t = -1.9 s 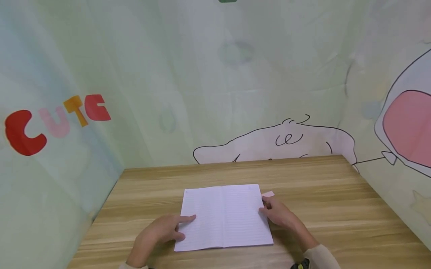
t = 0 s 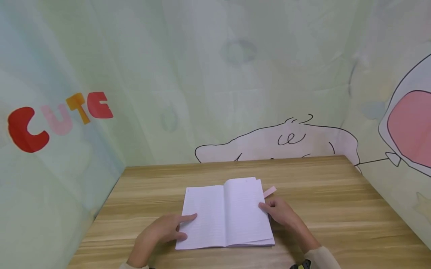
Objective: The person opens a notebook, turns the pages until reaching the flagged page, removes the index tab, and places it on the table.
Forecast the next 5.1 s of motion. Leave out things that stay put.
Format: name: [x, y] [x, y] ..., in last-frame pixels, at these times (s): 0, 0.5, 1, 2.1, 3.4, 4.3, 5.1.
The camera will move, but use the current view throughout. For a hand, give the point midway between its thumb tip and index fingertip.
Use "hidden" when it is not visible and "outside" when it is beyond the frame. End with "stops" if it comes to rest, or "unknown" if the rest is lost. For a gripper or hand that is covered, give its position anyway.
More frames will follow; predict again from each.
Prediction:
left hand: [185, 225] [184, 225] [184, 225] [184, 226] [187, 222] [204, 210] [189, 215]
right hand: [255, 208] [254, 204] [248, 200] [244, 201] [221, 202] [206, 207] [217, 207]

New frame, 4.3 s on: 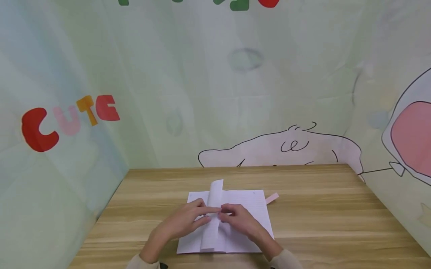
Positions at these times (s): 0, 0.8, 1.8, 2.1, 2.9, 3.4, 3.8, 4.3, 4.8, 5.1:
left hand: [207, 213] [192, 219] [184, 226] stops
right hand: [209, 211] [219, 211] [247, 203] [253, 203] [255, 213] [255, 211] [255, 207] [247, 205] [242, 208] [236, 208]

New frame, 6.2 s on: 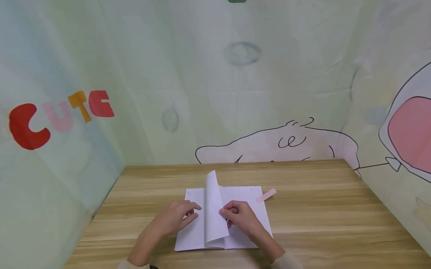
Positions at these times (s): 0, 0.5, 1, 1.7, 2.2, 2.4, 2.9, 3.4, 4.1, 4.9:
left hand: [191, 211] [201, 203] [202, 205] [190, 210] [182, 215] [182, 218] [183, 218] [183, 224] stops
right hand: [212, 210] [207, 212] [199, 215] [204, 217] [211, 215] [213, 217] [218, 217] [228, 210] [245, 189] [250, 192]

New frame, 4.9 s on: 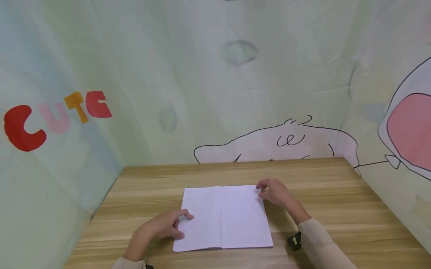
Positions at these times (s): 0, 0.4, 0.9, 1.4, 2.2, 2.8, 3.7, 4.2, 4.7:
pink index tab: [259, 196] [259, 197] [258, 197] [259, 198] [261, 197] [270, 192] [276, 191] [277, 194] [277, 201]
right hand: [249, 192] [252, 194] [251, 195] [251, 197] [252, 196] [259, 190] [267, 190] [268, 194] [270, 202]

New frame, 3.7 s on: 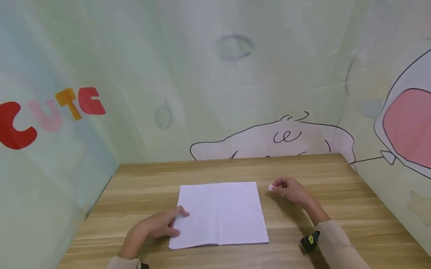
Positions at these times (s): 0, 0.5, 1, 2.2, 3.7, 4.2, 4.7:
pink index tab: [272, 188] [273, 191] [273, 198] [272, 202] stops
right hand: [263, 187] [264, 191] [266, 199] [264, 198] [259, 190] stops

